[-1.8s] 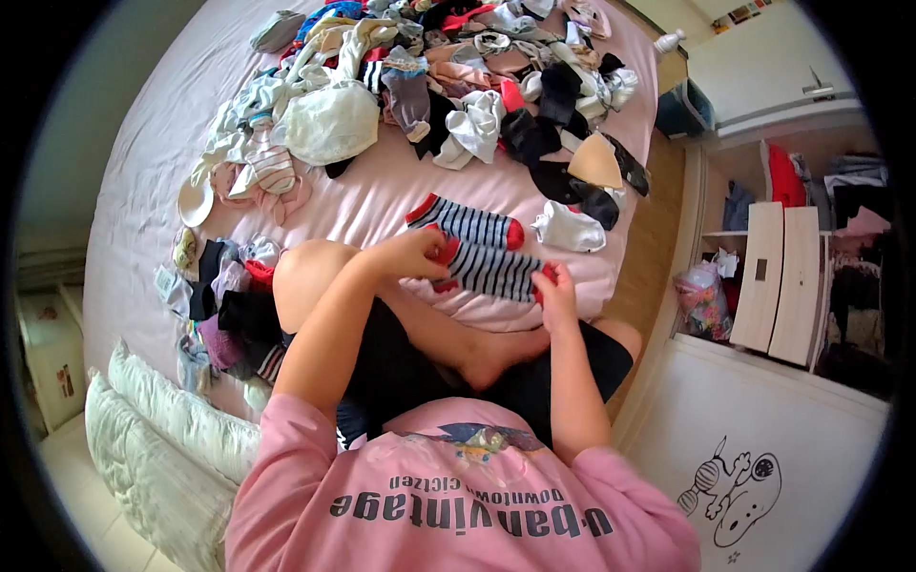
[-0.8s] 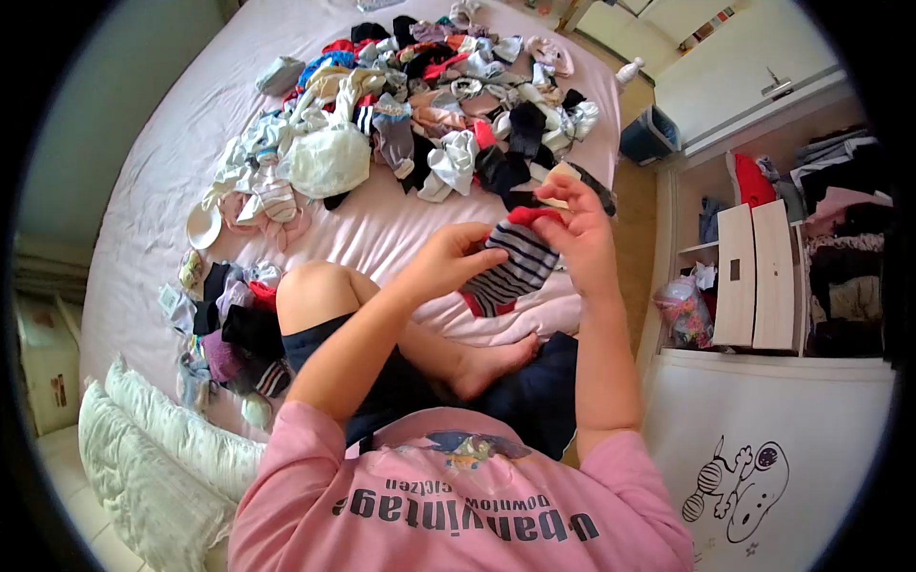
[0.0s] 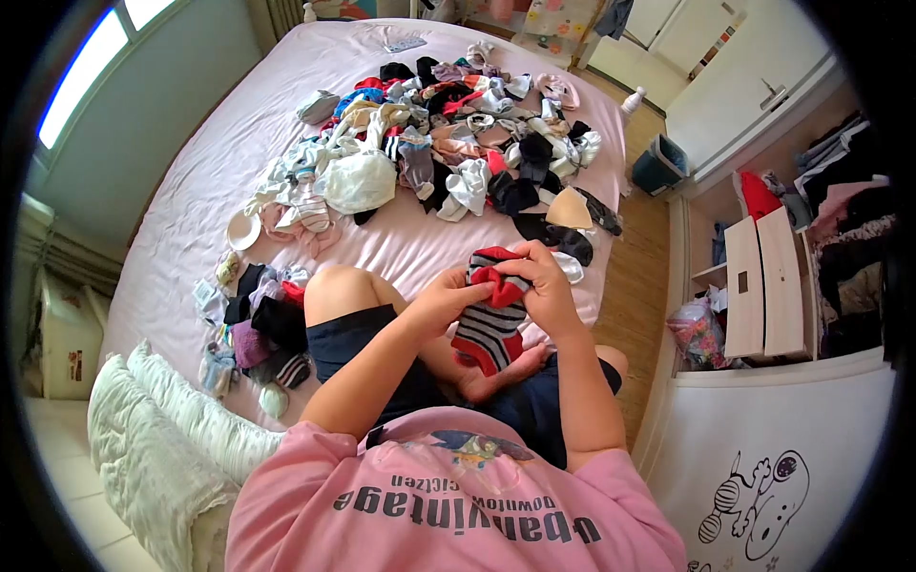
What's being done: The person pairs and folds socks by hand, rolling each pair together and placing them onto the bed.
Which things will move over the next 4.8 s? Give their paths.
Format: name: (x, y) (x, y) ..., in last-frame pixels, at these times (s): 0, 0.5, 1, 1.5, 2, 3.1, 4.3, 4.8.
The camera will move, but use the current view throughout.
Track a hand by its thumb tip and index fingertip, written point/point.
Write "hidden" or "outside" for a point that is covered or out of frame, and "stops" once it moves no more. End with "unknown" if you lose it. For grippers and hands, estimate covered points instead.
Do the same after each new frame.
grey striped socks with red toes: (494, 307) (482, 305) (487, 312) (492, 306) (483, 293) (478, 279) (485, 309) (494, 304)
left hand: (489, 281)/(497, 279) (480, 277)/(483, 257) (489, 304)/(487, 276) (490, 296)/(486, 271) (469, 288)/(468, 265) (450, 272)/(445, 266) (454, 308)/(468, 291) (471, 312)/(489, 281)
right hand: (519, 281)/(502, 268) (503, 287)/(499, 259) (517, 306)/(510, 306) (522, 288)/(519, 265) (496, 298)/(500, 267) (504, 311)/(512, 278) (521, 291)/(516, 292) (527, 283)/(497, 277)

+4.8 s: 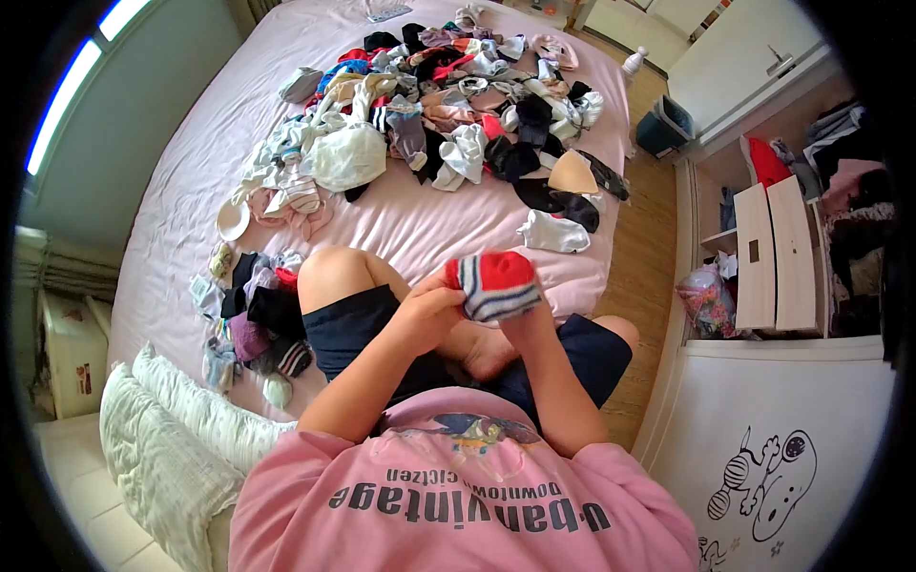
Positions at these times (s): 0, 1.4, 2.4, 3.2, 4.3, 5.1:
grey striped socks with red toes: (494, 285) (367, 294) (282, 357) stops
long black sock: hidden hidden hidden hidden (493, 138) (433, 163)
left hand: (469, 296)/(487, 260) (335, 311)/(338, 291) (270, 375)/(281, 372) (396, 200)/(399, 201) (389, 196)/(395, 197) (381, 178)/(403, 179)
right hand: (530, 259)/(496, 253) (405, 310)/(402, 281) (406, 290)/(400, 281) (443, 222)/(442, 218) (460, 135)/(464, 114) (459, 139)/(437, 140)

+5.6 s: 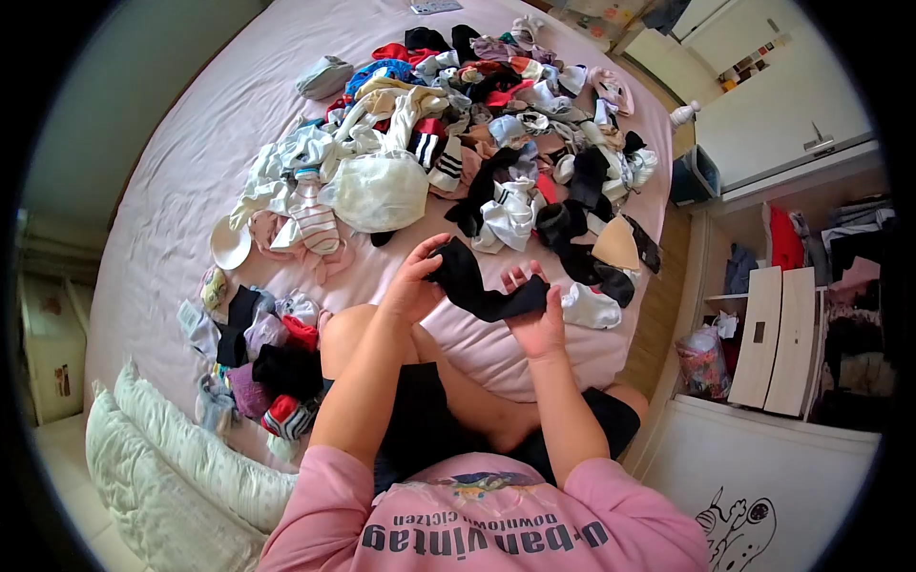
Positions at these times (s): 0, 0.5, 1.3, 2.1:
long black sock: (487, 297) (497, 293) (485, 261) (481, 258)
white mesh laundry bag: (379, 193) (379, 193) (379, 193) (468, 117)
black sock with blue pattern: (381, 239) (381, 239) (381, 239) (389, 208)
left hand: (439, 257)/(446, 237) (446, 270)/(440, 255) (436, 252)/(425, 233) (391, 229)/(374, 225)
right hand: (555, 288)/(535, 267) (554, 301)/(562, 294) (529, 237)/(536, 223) (526, 111)/(515, 103)

